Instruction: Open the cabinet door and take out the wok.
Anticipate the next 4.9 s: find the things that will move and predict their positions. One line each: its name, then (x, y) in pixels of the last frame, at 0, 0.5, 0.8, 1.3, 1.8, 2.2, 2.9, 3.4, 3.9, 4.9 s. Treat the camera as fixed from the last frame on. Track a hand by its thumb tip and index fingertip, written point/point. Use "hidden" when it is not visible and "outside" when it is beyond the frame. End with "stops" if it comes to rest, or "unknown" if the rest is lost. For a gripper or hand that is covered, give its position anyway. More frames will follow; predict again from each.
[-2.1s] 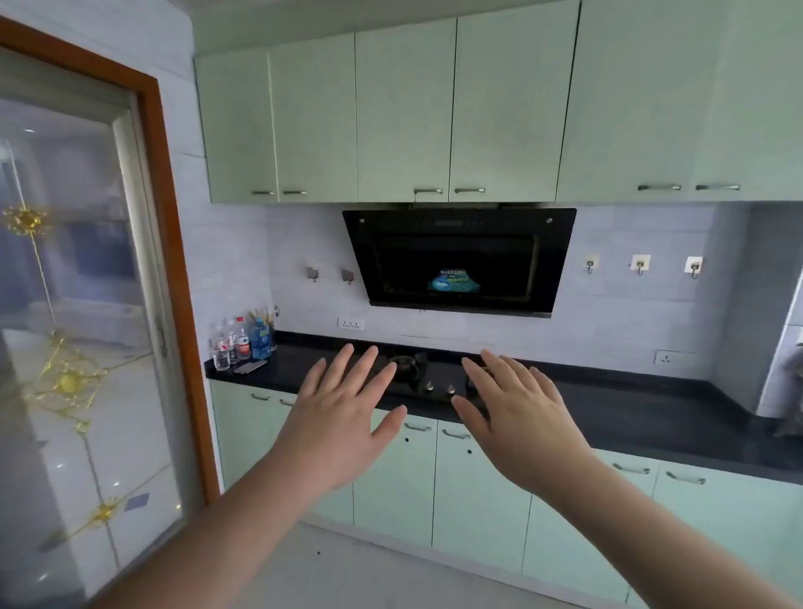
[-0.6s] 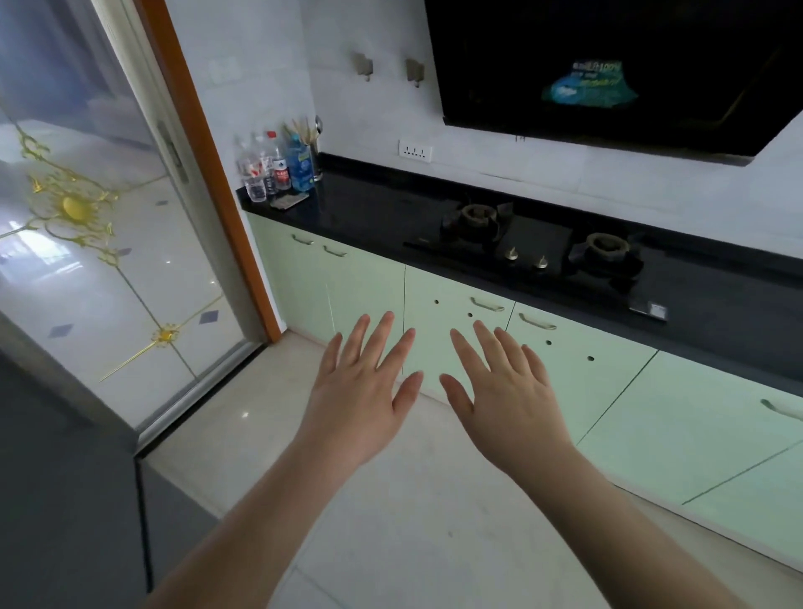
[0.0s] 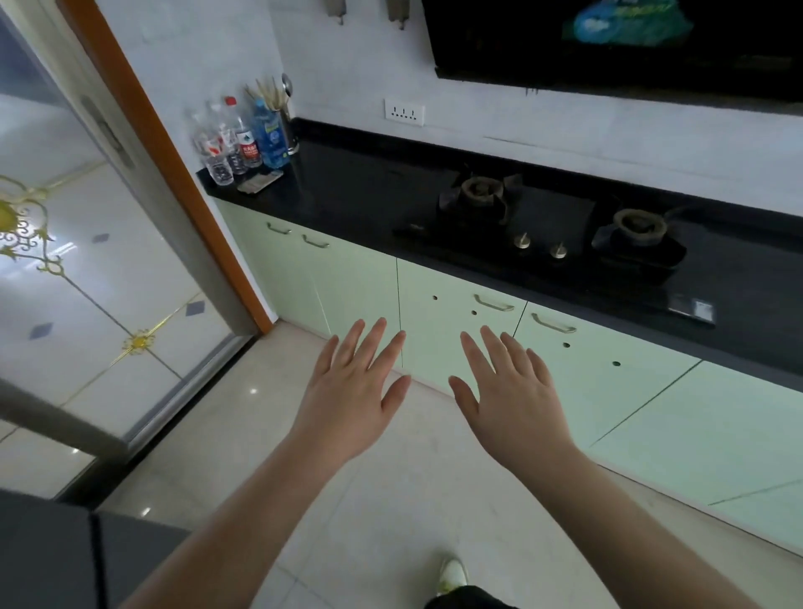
left hand: (407, 372)/(402, 324) (362, 320)/(353, 290) (285, 301)/(280, 276) (205, 269)/(208, 254) (239, 230)/(238, 216) (252, 221)/(255, 208) (231, 219)/(246, 209) (249, 229)/(261, 219) (274, 241)/(284, 229) (252, 247)/(256, 256)
right hand: (455, 377)/(468, 330) (387, 328)/(393, 294) (310, 314)/(317, 286) (236, 279)/(247, 258) (250, 229)/(261, 217) (265, 222)/(278, 214) (248, 226)/(268, 217) (261, 239)/(280, 232) (284, 247)/(303, 236) (270, 249)/(294, 263)

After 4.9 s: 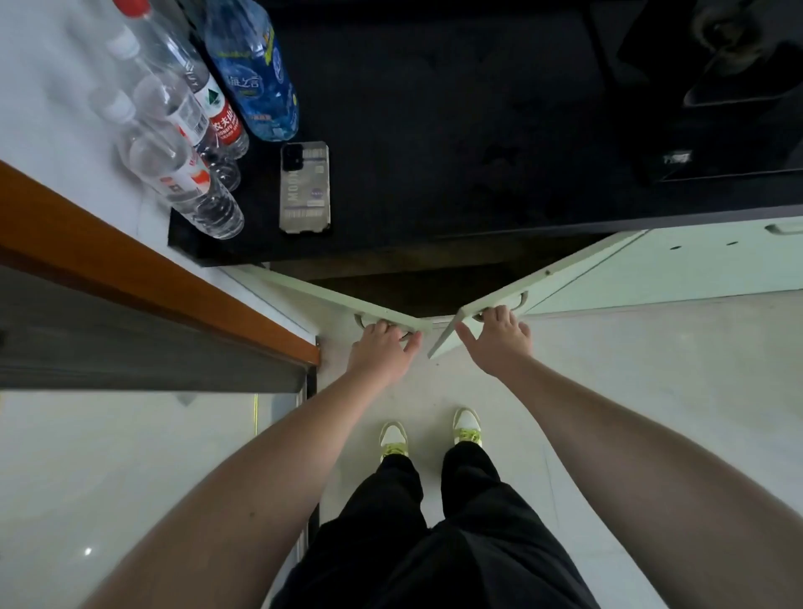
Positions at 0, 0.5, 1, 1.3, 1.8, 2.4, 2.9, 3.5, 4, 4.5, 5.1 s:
pale green cabinet door: (329, 311) (310, 318) (307, 321) (307, 326) (309, 337) (291, 350) (270, 364) (247, 359) (256, 369) stops
pale green cabinet door: (533, 290) (555, 327) (593, 335) (605, 338) (626, 340) (622, 348) stops
left hand: (418, 333)/(401, 333) (405, 365)/(371, 371) (405, 371)/(368, 374) (401, 381)/(366, 384) (388, 401)/(365, 397) (315, 464)/(295, 419) (224, 495)/(216, 448) (282, 443)/(270, 406) (457, 358)/(438, 310) (496, 329)/(474, 285) (485, 320)/(474, 282)
right hand: (457, 321)/(484, 312) (542, 388)/(556, 388) (643, 440)/(649, 395) (657, 435)/(665, 393) (628, 434)/(625, 395) (432, 436)/(428, 393) (371, 445)/(365, 404) (414, 431)/(421, 384) (497, 371)/(519, 327) (519, 330)/(536, 287) (491, 324)/(510, 290)

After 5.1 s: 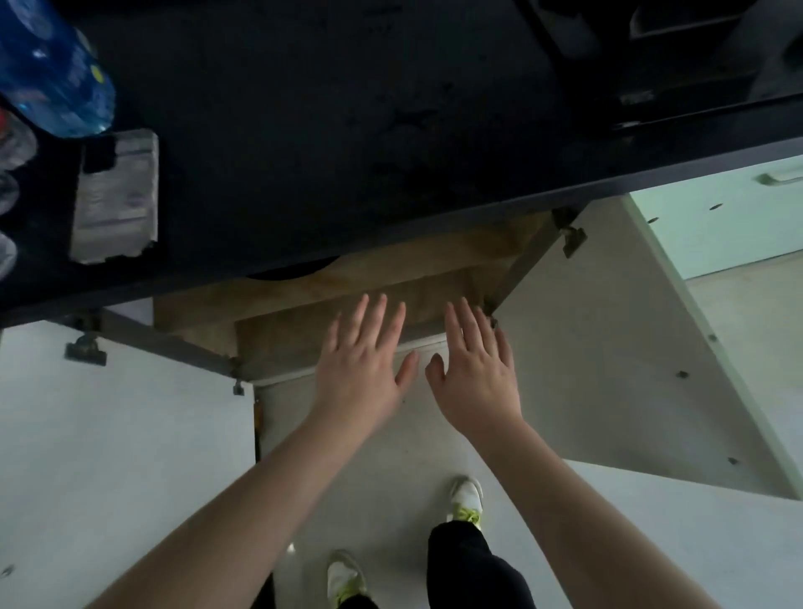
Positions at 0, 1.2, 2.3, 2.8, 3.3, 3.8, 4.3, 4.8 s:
black wok: (294, 269) (294, 269) (300, 256) (312, 251) (312, 255) (311, 256) (316, 247) (327, 249)
left hand: (420, 348)/(399, 296) (411, 263)/(405, 228) (350, 264)/(377, 276) (360, 285)/(372, 286) (370, 286)/(372, 291) (375, 292)/(369, 303) (375, 298)/(360, 307) (372, 305)/(355, 311)
right hand: (432, 352)/(452, 300) (429, 240)/(441, 206) (375, 298)/(379, 294) (354, 341)/(359, 337) (356, 350)/(358, 346) (357, 352)/(358, 353) (359, 351)/(363, 359) (352, 356)/(355, 365)

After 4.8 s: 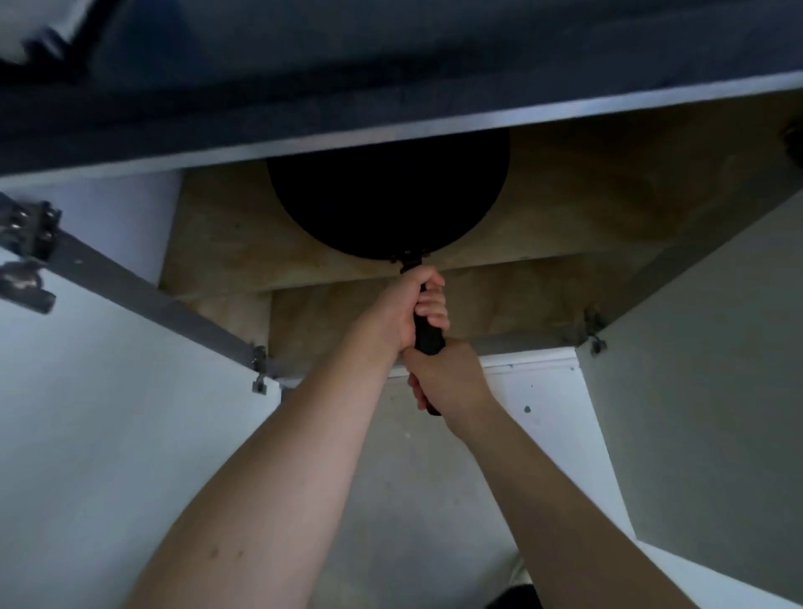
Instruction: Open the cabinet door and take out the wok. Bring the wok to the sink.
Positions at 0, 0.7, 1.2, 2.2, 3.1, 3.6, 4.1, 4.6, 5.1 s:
black wok: (389, 186) (414, 287) outside hidden hidden hidden hidden hidden hidden
left hand: (444, 288)/(419, 289) (484, 517)/(445, 527) outside unknown
right hand: (407, 358)/(409, 372) outside unknown

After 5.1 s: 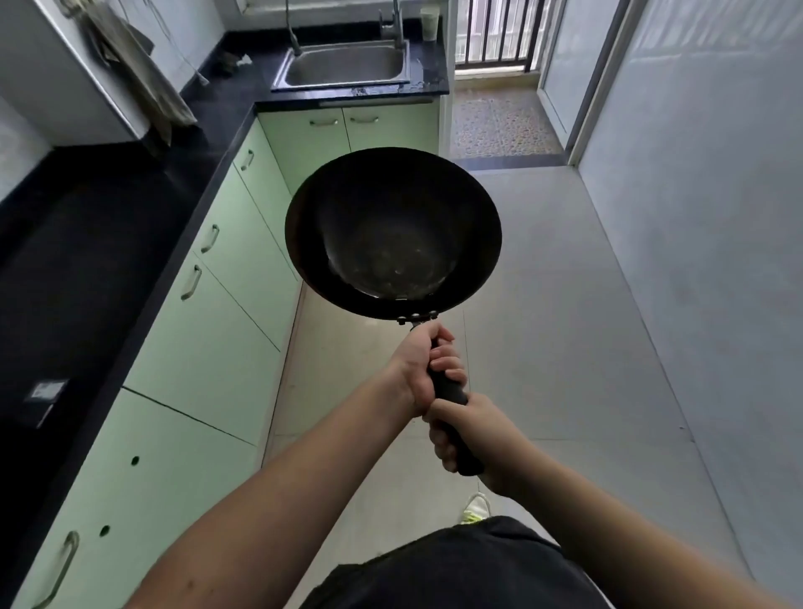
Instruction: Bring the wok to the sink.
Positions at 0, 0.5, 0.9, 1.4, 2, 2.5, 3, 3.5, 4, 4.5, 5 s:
black wok: (394, 234) (360, 141) (299, 107) (320, 58) (313, 18) (294, 13) (315, 9) (339, 23) (342, 36) (338, 44) (337, 53)
left hand: (454, 344)/(431, 349) (409, 243)/(388, 242) (344, 190)/(324, 191) (353, 129)/(338, 125) (346, 79)/(333, 76) (324, 63)/(311, 58) (338, 45)/(328, 41) (359, 52)/(348, 42) (359, 65)/(355, 61) (340, 68)/(352, 76) (335, 67)/(349, 79)
right hand: (425, 422)/(436, 426) (378, 294)/(394, 288) (310, 225)/(318, 217) (328, 152)/(334, 145) (327, 93)/(333, 83) (302, 71)/(305, 61) (319, 50)/(324, 42) (341, 48)/(346, 42) (339, 50)/(345, 44) (329, 59)/(330, 54) (347, 59)/(339, 78)

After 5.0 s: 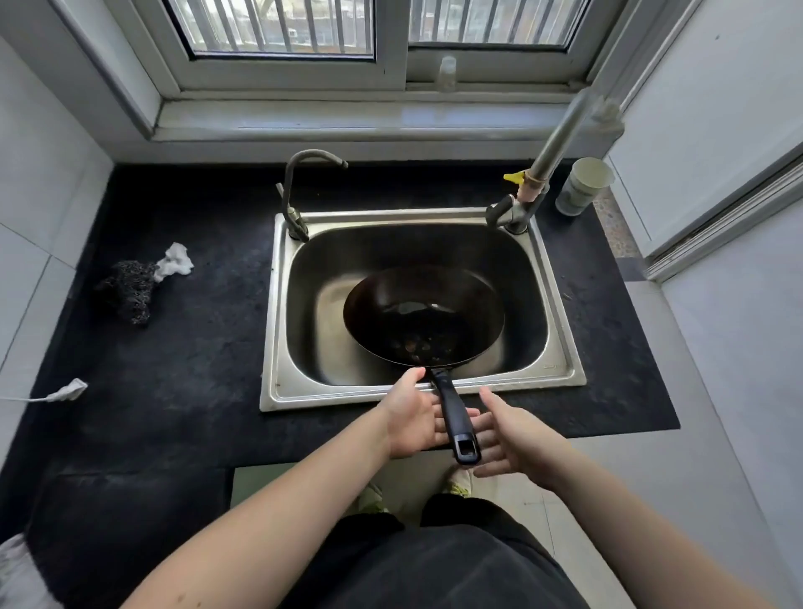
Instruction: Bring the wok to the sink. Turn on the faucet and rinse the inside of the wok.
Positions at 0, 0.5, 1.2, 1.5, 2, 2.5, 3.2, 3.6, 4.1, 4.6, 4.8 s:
black wok: (424, 316) (430, 315) (456, 303) (455, 301) (454, 301) (455, 303) (464, 303) (460, 312) (439, 324) (447, 315) (447, 315)
left hand: (430, 371)/(468, 409) (447, 387)/(465, 408) (458, 381)/(470, 382) (448, 368)/(466, 379) (450, 376)/(463, 389) (451, 379)/(464, 392) (462, 381)/(471, 396) (467, 391)/(470, 404) (463, 395)/(469, 398) (458, 399)/(459, 393) (451, 422)/(450, 415)
right hand: (478, 388)/(455, 436) (511, 342)/(492, 363) (528, 234)/(515, 221) (509, 209)/(498, 207) (503, 206)/(495, 213) (490, 207)/(493, 218) (508, 344)/(507, 363) (484, 377)/(482, 393) (450, 380)/(447, 401) (417, 357)/(428, 397) (412, 381)/(415, 404)

